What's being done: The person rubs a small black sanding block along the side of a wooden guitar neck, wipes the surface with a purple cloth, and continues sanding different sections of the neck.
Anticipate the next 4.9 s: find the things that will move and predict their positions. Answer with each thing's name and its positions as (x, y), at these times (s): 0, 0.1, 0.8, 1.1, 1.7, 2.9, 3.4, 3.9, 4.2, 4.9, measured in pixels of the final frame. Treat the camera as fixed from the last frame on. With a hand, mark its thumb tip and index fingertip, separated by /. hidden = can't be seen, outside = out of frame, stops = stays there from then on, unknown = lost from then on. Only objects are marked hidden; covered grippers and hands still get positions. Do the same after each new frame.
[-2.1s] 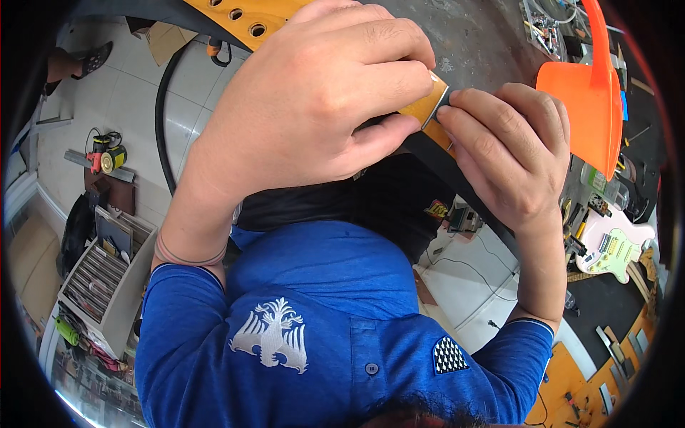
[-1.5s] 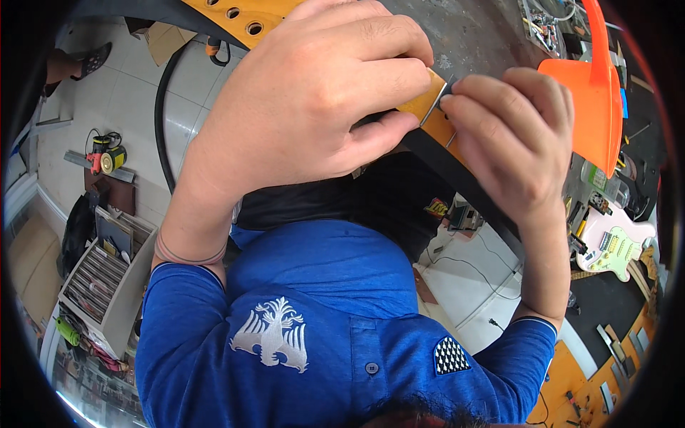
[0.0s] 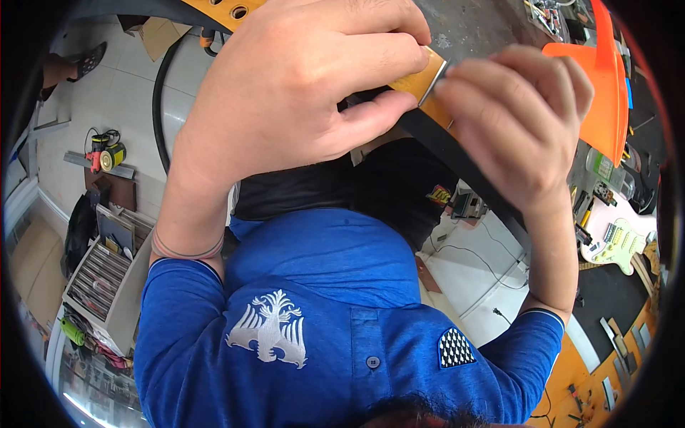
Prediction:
small black sanding pad: (444, 73) (430, 92) (443, 73) (454, 62) (450, 62) (444, 70) (448, 66) (452, 62) (454, 59) (445, 67)
left hand: (410, 89)/(431, 62) (409, 88)/(430, 62) (410, 87)/(431, 62) (410, 88)/(431, 63) (408, 88)/(428, 63) (393, 70)/(411, 51) (410, 85)/(429, 63) (410, 85)/(427, 66) (408, 86)/(432, 59) (408, 82)/(434, 55)
right hand: (465, 117)/(453, 86) (464, 114)/(451, 89) (470, 107)/(453, 82) (474, 110)/(456, 82) (475, 97)/(457, 74) (474, 114)/(461, 84) (477, 101)/(459, 77) (504, 55)/(491, 39) (478, 74)/(476, 59) (468, 114)/(453, 87)

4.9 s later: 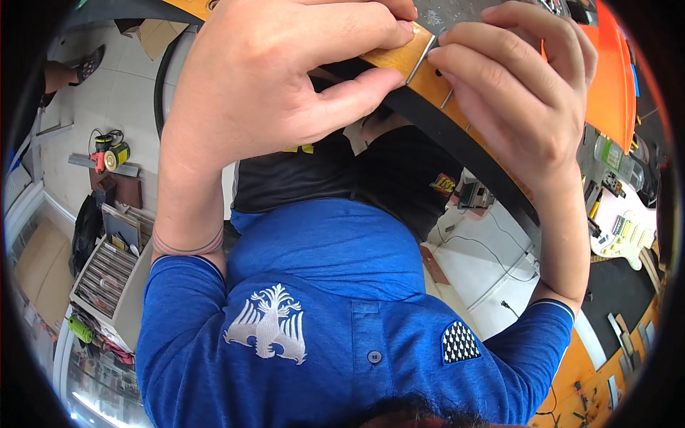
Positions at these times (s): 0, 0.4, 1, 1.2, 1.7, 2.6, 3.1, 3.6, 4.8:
small black sanding pad: (436, 44) (434, 44) (483, 180) (488, 213) (511, 245) (554, 131) (546, 125) (543, 126) (506, 65)
purple cloth: hidden hidden hidden hidden hidden (406, 89) (372, 119) (364, 141) (289, 24)
left hand: (394, 61)/(418, 29) (396, 59)/(416, 32) (372, 76)/(429, 49) (361, 36)/(404, 17) unknown
right hand: (464, 94)/(445, 64) (462, 103)/(439, 68) (520, 167)/(540, 170) (497, 216)/(507, 212) (522, 248)/(522, 239) (567, 140)/(565, 125) (564, 134)/(559, 120) (562, 134)/(556, 120) (521, 81)/(526, 68)

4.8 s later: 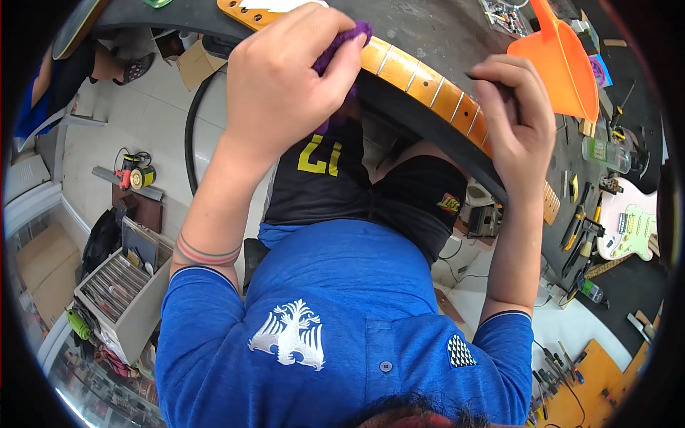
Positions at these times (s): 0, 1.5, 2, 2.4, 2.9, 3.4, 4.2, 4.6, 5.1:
small black sanding pad: (474, 76) (418, 95) (415, 104) (417, 99) (428, 79) (430, 77) (428, 84) (432, 70) (428, 79)
purple cloth: (342, 53) (358, 21) (362, 21) (358, 19) stops
left hand: (364, 39)/(355, 31) (376, 29)/(375, 21) (379, 29)/(375, 22) (382, 28)/(376, 19) stops
right hand: (486, 84)/(487, 74) (439, 127)/(428, 102) (448, 116)/(429, 92) (447, 114)/(432, 89) (448, 106)/(435, 81) (452, 105)/(434, 83) (452, 106)/(431, 83) (454, 96)/(436, 76) (453, 107)/(433, 84)

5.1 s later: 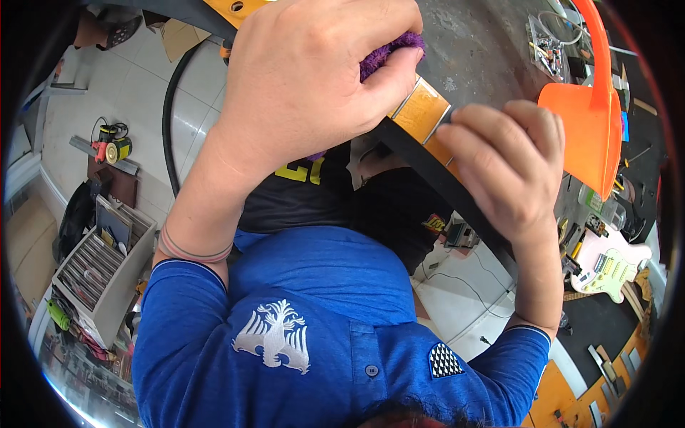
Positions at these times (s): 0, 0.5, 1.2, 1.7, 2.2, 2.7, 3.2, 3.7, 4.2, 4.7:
small black sanding pad: (447, 117) (454, 108) hidden hidden (523, 195) (518, 226) (511, 254) (468, 253) (468, 271) hidden
purple cloth: (386, 53) (385, 55) (385, 53) (374, 51) (438, 128) (381, 137) outside stops
left hand: (416, 50)/(409, 38) (412, 50)/(409, 39) (417, 50)/(411, 38) (411, 49)/(407, 39) (443, 130)/(443, 124) (453, 73)/(458, 69) unknown
right hand: (467, 155)/(453, 128) (466, 157)/(454, 131) (462, 158)/(450, 140) (503, 105)/(489, 86) (532, 204)/(532, 198) (542, 195)/(543, 187) (521, 263)/(529, 252) (467, 266)/(479, 252) (468, 271)/(477, 270) (523, 213)/(537, 213)

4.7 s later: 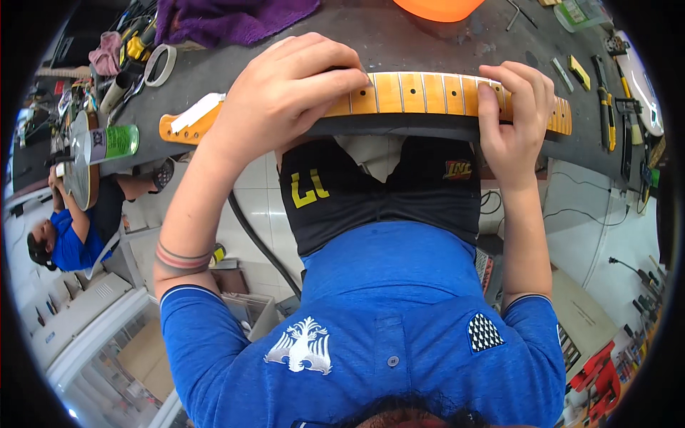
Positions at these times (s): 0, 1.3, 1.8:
left hand: (335, 90)/(359, 76) (331, 109)/(368, 91) (334, 91)/(367, 76)

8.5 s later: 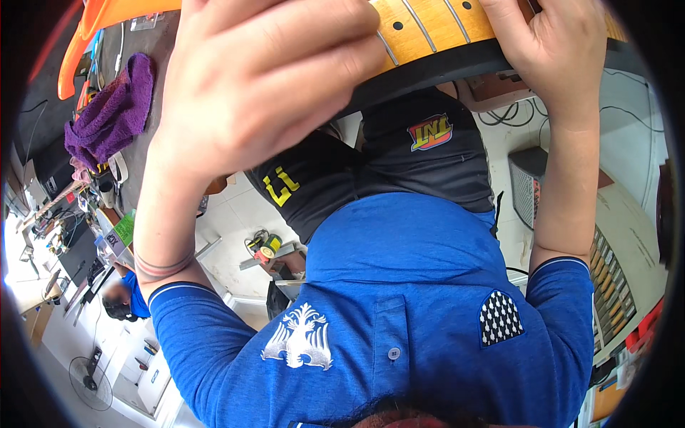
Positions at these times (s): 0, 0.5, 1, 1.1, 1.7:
left hand: (331, 57)/(363, 35) (336, 89)/(371, 71) (342, 80)/(371, 56) (324, 55)/(353, 29) (348, 64)/(373, 41)

